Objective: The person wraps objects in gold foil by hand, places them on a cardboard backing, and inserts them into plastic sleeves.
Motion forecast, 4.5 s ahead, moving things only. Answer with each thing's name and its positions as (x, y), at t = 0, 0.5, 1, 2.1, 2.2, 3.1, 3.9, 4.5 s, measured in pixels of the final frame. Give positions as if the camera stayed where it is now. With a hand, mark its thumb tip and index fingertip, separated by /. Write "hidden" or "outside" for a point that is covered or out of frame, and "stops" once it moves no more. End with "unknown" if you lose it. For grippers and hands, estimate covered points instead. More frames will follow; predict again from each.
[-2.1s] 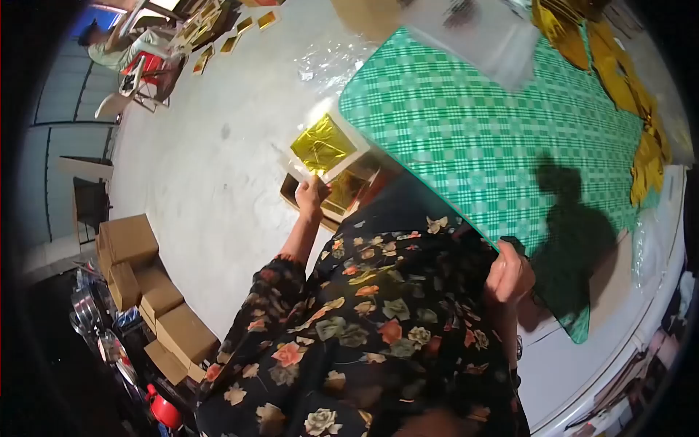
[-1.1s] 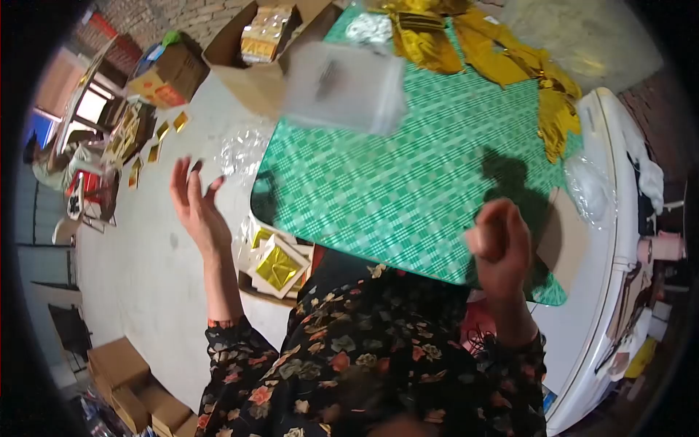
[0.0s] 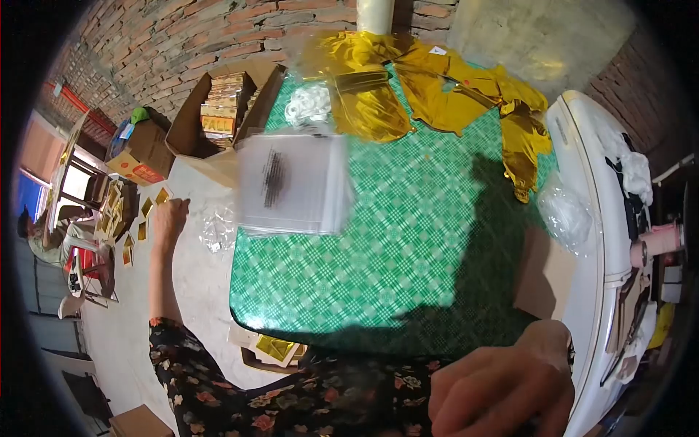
gold foil number 4 balloon: (439, 92) (439, 92) (443, 89) (456, 85) (453, 84) (508, 40) (398, 239) (397, 246)
left hand: (185, 212)/(180, 208) (255, 127)/(247, 133) (398, 123)/(400, 113) (449, 104)/(446, 88) (458, 116)/(456, 102) (461, 106)/(444, 73) (432, 161)/(423, 138) (406, 254)/(404, 206)
right hand: outside (448, 137)/(456, 121) (451, 127)/(458, 125) (459, 100)/(459, 102) (457, 101)/(457, 104) (539, 45)/(538, 47) (441, 279)/(453, 245) (449, 230)/(459, 202)

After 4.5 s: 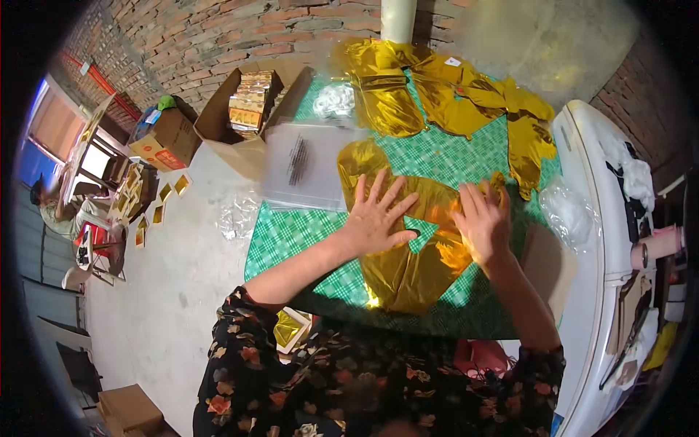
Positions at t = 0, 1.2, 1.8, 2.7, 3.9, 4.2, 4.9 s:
wide gold foil balloon: (384, 90) (382, 85) (382, 85) (382, 85) (387, 78) (393, 64) (410, 47)
left hand: (414, 235)/(415, 192) (394, 117)/(388, 118) (384, 107)/(384, 115) (383, 104)/(379, 114) (390, 75)/(385, 76) (395, 48)/(391, 46) unknown
right hand: (454, 215)/(463, 188) (400, 114)/(408, 115) (403, 138)/(400, 124) (400, 120)/(408, 122) (394, 128)/(399, 128) (382, 106)/(387, 93) unknown

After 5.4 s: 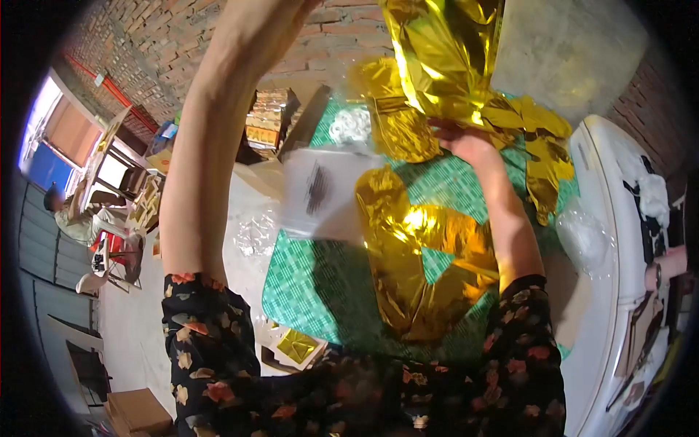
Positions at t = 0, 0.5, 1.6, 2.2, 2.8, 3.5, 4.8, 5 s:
wide gold foil balloon: (446, 55) (448, 266) (452, 273) (449, 273) (454, 268) (448, 272) (438, 276) (447, 270)
left hand: outside (380, 326)/(388, 319) (398, 353)/(411, 339) (383, 352)/(383, 331) (388, 351)/(387, 335) (392, 344)/(392, 333) (390, 347)/(390, 333) (399, 348)/(399, 325)
right hand: (465, 103)/(438, 108) (497, 211)/(493, 194) (461, 178)/(467, 169) (469, 173)/(470, 159) (481, 165)/(483, 154) (469, 176)/(475, 172) (430, 323)/(431, 291) (429, 324)/(430, 291)

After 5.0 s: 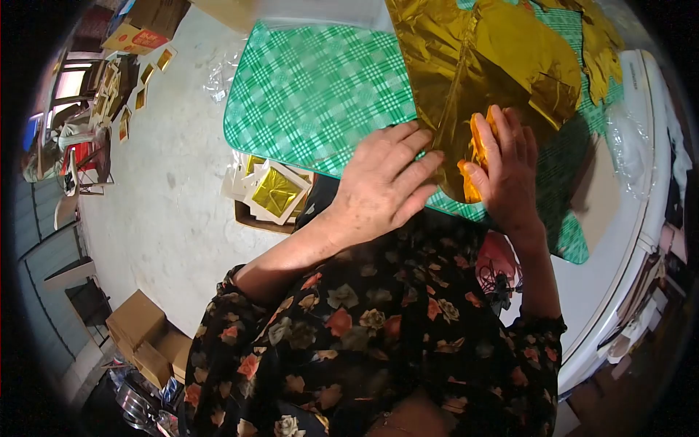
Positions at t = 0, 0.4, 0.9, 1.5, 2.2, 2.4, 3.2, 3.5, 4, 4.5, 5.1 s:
left hand: (432, 192)/(441, 154) (476, 189)/(486, 121) (476, 187)/(478, 119) (472, 186)/(479, 121) (457, 206)/(464, 142) (456, 209)/(467, 145) (500, 137)/(511, 91) (499, 135)/(510, 90) (497, 134)/(509, 91) (495, 133)/(507, 88) (544, 99)/(549, 54)
right hand: (468, 165)/(480, 117) (469, 165)/(485, 125) (484, 81)/(495, 43) (507, 82)/(534, 53) (509, 129)/(542, 104) (513, 129)/(548, 107) (492, 135)/(519, 98) (494, 134)/(520, 99) (498, 133)/(524, 98) (583, 74)/(588, 75) (608, 55)/(613, 57)

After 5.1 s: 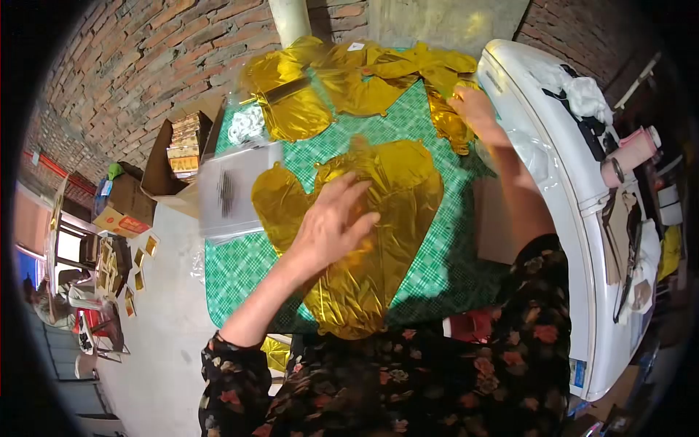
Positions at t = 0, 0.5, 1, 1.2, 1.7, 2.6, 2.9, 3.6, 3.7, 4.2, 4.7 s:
long gold foil balloon: (453, 109) (420, 199) (378, 260) (357, 267) (370, 241) (361, 246) (362, 247) (365, 245) (365, 246) (364, 249) (370, 240)
crumpled gold foil balloon: hidden (451, 122) (421, 156) (417, 158) (433, 144) (446, 133) stops
left hand: (374, 219)/(364, 181) (418, 199)/(421, 195) (314, 262)/(307, 251) (273, 284)/(269, 275) (288, 308)/(285, 293) (323, 326)/(321, 340) (321, 333)/(310, 340) (339, 201)/(323, 171) stops
right hand: (448, 101)/(455, 96) (412, 210)/(415, 173) (414, 223)/(414, 195) (426, 220)/(419, 203) (396, 156)/(403, 157) (330, 160)/(341, 155) (327, 162)/(340, 156) (327, 163)/(337, 156) (326, 164)/(337, 156) (341, 168)/(346, 150) (415, 172)/(426, 145)

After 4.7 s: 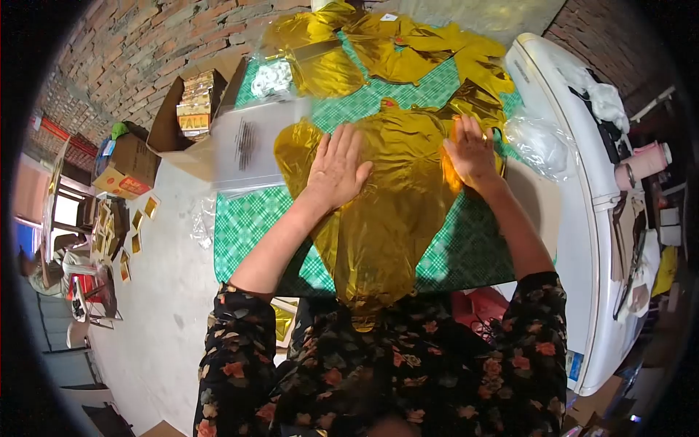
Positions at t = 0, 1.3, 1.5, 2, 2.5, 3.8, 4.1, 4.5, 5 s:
crumpled gold foil balloon: (476, 107) (492, 70) (486, 82) stops
right hand: (442, 144)/(456, 119) (456, 86)/(457, 81) (436, 122)/(442, 108) (383, 153)/(386, 120) (392, 149)/(393, 119) (443, 119)/(452, 118) (415, 109)/(420, 106) (405, 107)/(412, 104) (433, 156)/(425, 137)

